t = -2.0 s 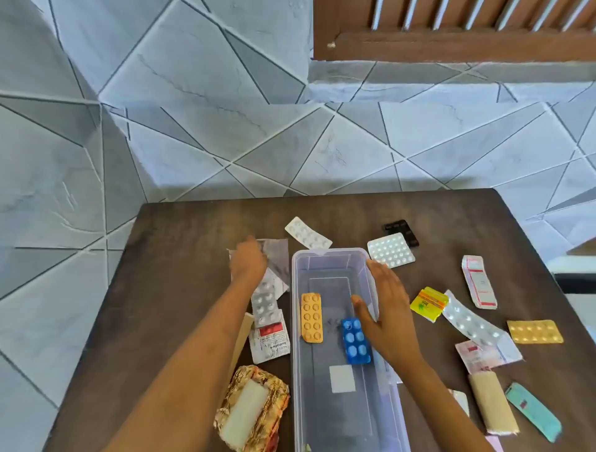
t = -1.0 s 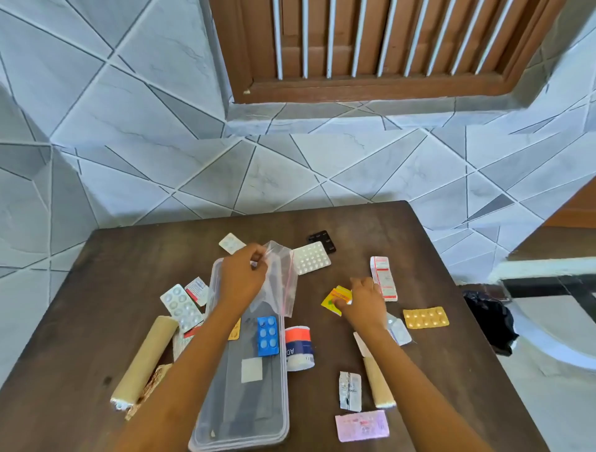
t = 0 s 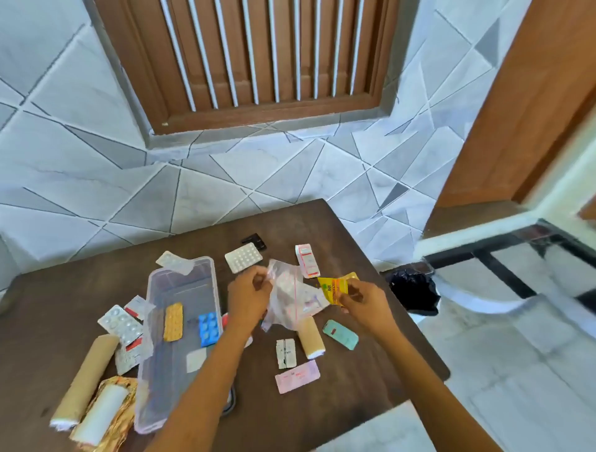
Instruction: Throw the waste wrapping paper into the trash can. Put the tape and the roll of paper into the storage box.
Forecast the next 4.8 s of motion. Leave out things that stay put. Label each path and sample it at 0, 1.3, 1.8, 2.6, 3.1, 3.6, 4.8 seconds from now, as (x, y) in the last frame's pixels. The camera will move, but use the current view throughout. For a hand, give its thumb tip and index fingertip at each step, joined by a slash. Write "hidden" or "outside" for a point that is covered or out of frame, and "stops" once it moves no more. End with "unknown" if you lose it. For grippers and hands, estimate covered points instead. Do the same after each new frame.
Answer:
clear plastic zip bag: (285, 294) (457, 256) (422, 269) (400, 292) hidden hidden hidden
yellow paper wrapper: (335, 288) (492, 253) (439, 276) (415, 292) hidden hidden hidden
left hand: (267, 279)/(271, 278) (447, 260)/(448, 250) (413, 272)/(418, 269) (406, 298)/(403, 295) (446, 232)/(434, 225) (475, 212)/(455, 195) (326, 373)/(281, 366)
right hand: (338, 293)/(336, 290) (502, 258)/(498, 254) (450, 274)/(447, 271) (416, 298)/(414, 291) (465, 227)/(458, 228) (489, 212)/(477, 193) (350, 338)/(328, 299)

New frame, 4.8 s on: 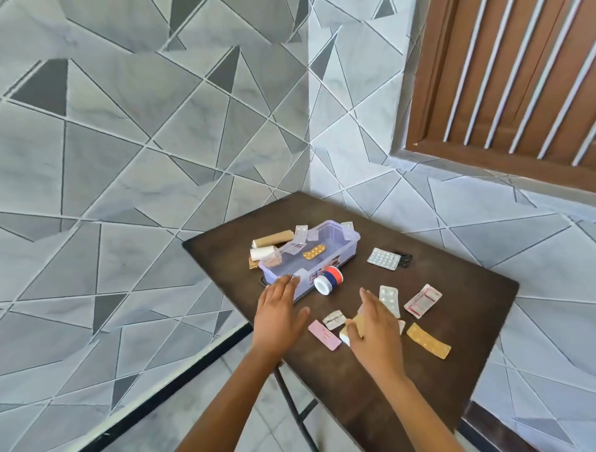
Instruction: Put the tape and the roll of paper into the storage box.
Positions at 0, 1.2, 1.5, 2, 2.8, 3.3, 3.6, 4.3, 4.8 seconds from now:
red, blue and white adhesive tape roll: (328, 280) (327, 274) (321, 245) (301, 257) (294, 266) (284, 275) (281, 270) stops
white gauze roll: (264, 253) (264, 244) (277, 224) (279, 252) (281, 263) (283, 249) (276, 259) (271, 260) (271, 260)
long brown paper roll: (273, 239) (273, 239) (273, 239) (273, 239) (273, 239) (273, 239) (273, 239) (273, 239) (283, 217)
left hand: (309, 301)/(297, 270) (263, 251)/(272, 242) (276, 238)/(288, 227) (276, 262)/(293, 257) (278, 269)/(292, 264) (282, 257)/(294, 254) (282, 265)/(293, 256) (288, 236)/(293, 235) (282, 223)/(282, 213)
right hand: (347, 317)/(361, 286) (313, 279)/(336, 266) (309, 250)/(331, 237) (295, 265)/(312, 249) (280, 275)/(308, 258) (277, 288)/(302, 267) (277, 287)/(303, 267) (270, 257)/(310, 251) (294, 261)/(317, 253)

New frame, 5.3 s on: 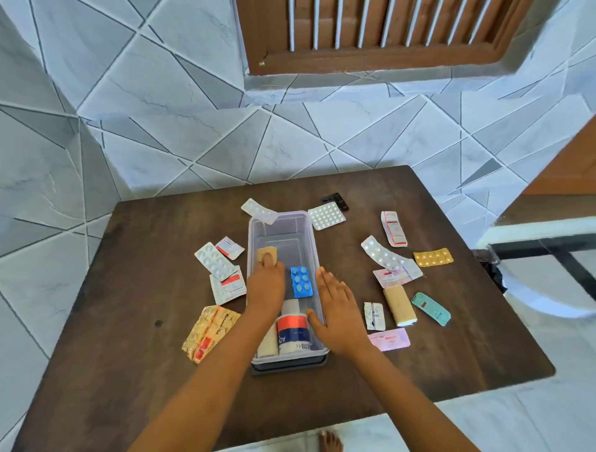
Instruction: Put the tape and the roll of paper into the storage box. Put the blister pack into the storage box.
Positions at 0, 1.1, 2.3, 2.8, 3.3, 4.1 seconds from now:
long brown paper roll: (267, 266) (268, 283) stops
short brown paper roll: (399, 305) (290, 301) (301, 308) stops
orange printed bandage strip pack: (210, 333) (210, 333) (284, 244) (293, 247) (280, 243) (280, 243)
pale pink blister pack with red print: (397, 275) (397, 275) (397, 275) (397, 275) (397, 275) (363, 245)
left hand: (282, 274)/(279, 260) (253, 293)/(254, 275) (275, 235)/(269, 227) (277, 240)/(269, 227) (350, 248)/(353, 246) (337, 232)/(335, 226)
right hand: (307, 306)/(317, 269) (301, 293)/(298, 291) (310, 278)/(314, 250) (315, 277)/(316, 251) (395, 284)/(402, 263) (392, 259)/(401, 248)

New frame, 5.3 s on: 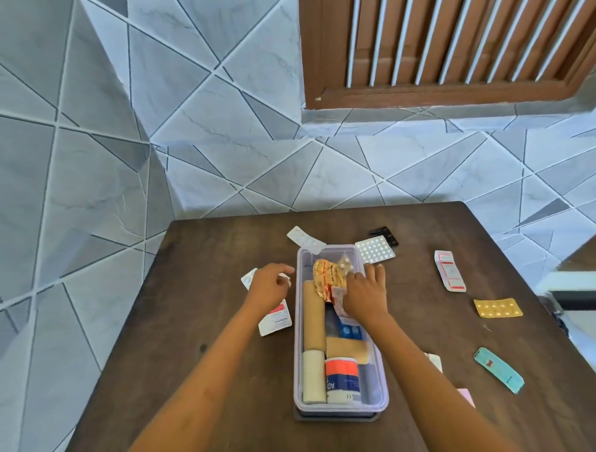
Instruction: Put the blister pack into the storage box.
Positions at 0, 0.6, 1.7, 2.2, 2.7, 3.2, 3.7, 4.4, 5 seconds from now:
long silver blister pack: (345, 268) (334, 281) (346, 295) stops
silver blister pack with white tablets: (251, 279) (267, 294) (258, 292) (270, 267) (322, 293) (323, 275) (343, 275) stops
wide foil blister pack with red label: (276, 318) (276, 318) (260, 318) (314, 286) (343, 317) (345, 332) stops
small foil blister pack with red pills: (434, 362) (434, 362) (434, 362) (434, 362) (434, 362) (434, 362) (434, 362) (434, 370) (326, 273)
teal blister pack: (499, 370) (499, 370) (499, 370) (499, 370) (499, 370) (499, 370) (499, 370) (486, 362) (364, 289)
left hand: (281, 278)/(291, 269) (257, 287)/(266, 280) (236, 290)/(237, 277) (243, 274)/(248, 268) (312, 302)/(315, 307) (326, 290)/(323, 283) (342, 296)/(344, 276) (436, 373)/(433, 345) (321, 273)/(323, 270)
right hand: (345, 288)/(349, 279) (324, 307)/(330, 281) (267, 316)/(276, 280) (330, 284)/(331, 284) (360, 342)/(359, 321) (352, 317)/(348, 290) (382, 325)/(381, 301) (499, 371)/(501, 350) (370, 289)/(370, 268)

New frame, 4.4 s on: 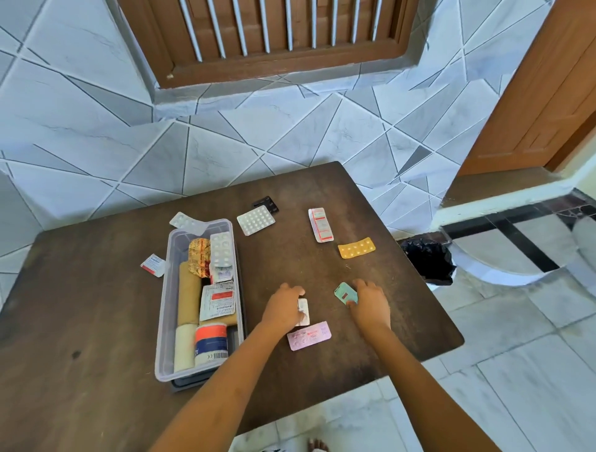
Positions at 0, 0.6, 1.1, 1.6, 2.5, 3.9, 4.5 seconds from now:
small foil blister pack with red pills: (303, 312) (185, 251) (196, 250) (191, 252) (197, 258) stops
teal blister pack: (346, 294) (226, 257) (202, 249) stops
small white and red blister pack: (154, 266) (154, 266) (154, 266) (154, 266) (164, 267) (208, 298) hidden
wide white blister pack with many small pills: (255, 220) (255, 220) (255, 220) (255, 220) (251, 220) (240, 268) (209, 295)
left hand: (302, 314)/(302, 292) (177, 252)/(181, 248) (190, 254)/(192, 239) (178, 247)/(185, 250) (163, 272)/(156, 257) (199, 299)/(203, 299) (196, 300)/(190, 288)
right hand: (351, 299)/(354, 281) (226, 256)/(227, 237) (205, 244)/(204, 230) (205, 249)/(205, 241) (252, 231)/(260, 219) (250, 271)/(255, 261) (225, 297)/(229, 270)

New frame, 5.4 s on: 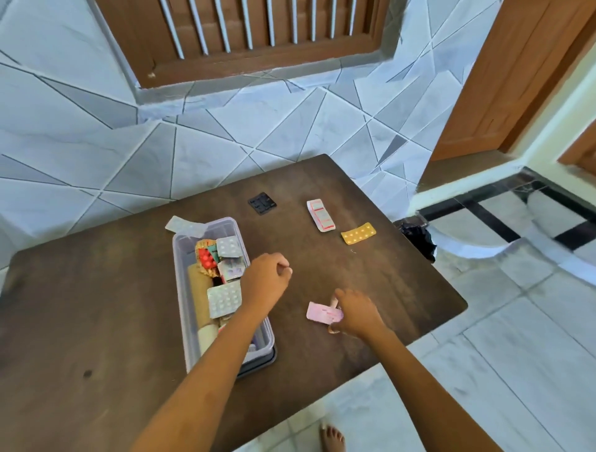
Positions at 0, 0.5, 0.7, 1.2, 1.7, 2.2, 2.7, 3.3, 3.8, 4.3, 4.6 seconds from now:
pink blister pack: (324, 313) (239, 301) (239, 308) (244, 321) (251, 323) (257, 330) stops
white blister pack with red border: (320, 215) (320, 215) (320, 215) (320, 215) (320, 215) (320, 215) (320, 215) (317, 213) (188, 237) (184, 260) (189, 256)
golden yellow blister pack: (359, 234) (359, 234) (359, 234) (359, 234) (359, 234) (359, 234) (350, 237) (350, 240) (251, 219) (212, 249) (220, 256)
left hand: (289, 267)/(290, 267) (185, 284)/(188, 281) (177, 295)/(182, 292) (199, 294)/(201, 291) (234, 304)/(242, 295) (240, 287)/(247, 286) (315, 220)/(309, 211) (315, 214)/(308, 196) (189, 233)/(179, 226) (178, 258)/(177, 248) (182, 257)/(186, 248)
right hand: (331, 325)/(334, 303) (247, 291)/(258, 296) (251, 325)/(256, 321) (248, 320)/(253, 301) (260, 315)/(256, 292) (269, 304)/(264, 288) (351, 236)/(344, 222) (359, 233)/(357, 228) (258, 212)/(257, 211) (217, 239)/(212, 235) (231, 272)/(229, 261)

